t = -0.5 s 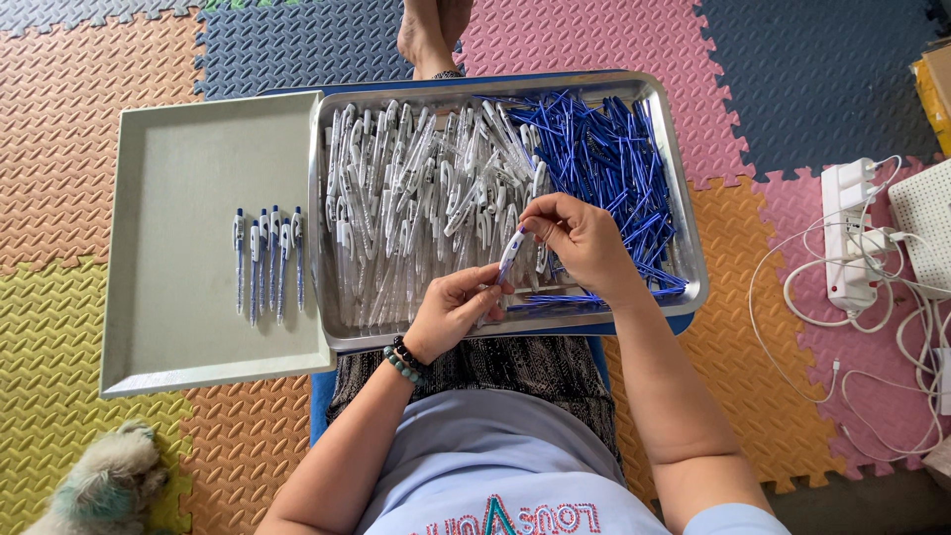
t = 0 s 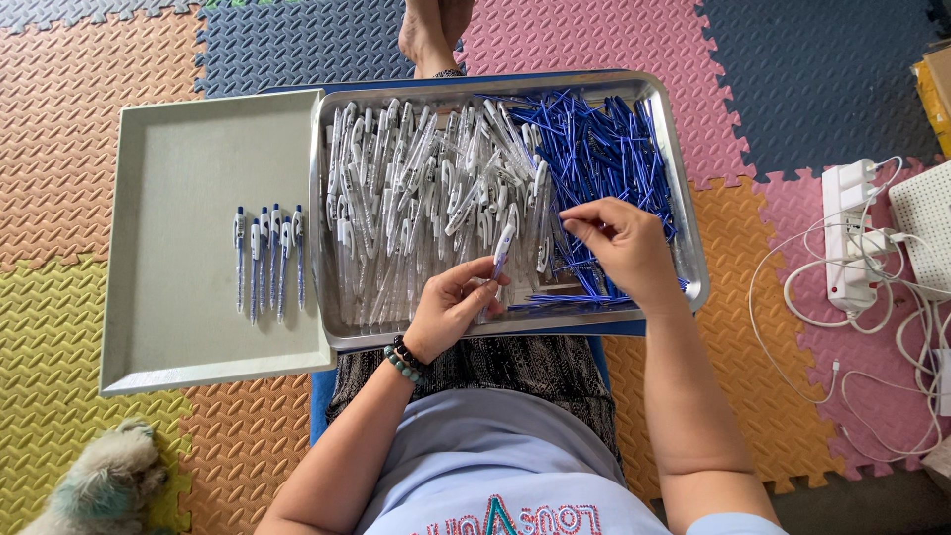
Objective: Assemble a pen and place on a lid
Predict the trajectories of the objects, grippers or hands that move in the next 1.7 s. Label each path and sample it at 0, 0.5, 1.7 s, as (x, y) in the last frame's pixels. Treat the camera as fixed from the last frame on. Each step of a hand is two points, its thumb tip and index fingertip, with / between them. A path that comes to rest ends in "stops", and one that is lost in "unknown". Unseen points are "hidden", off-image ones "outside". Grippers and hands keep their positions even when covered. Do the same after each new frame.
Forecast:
right hand: (566, 223)/(562, 221) (615, 248)/(615, 243) (590, 190)/(594, 192)

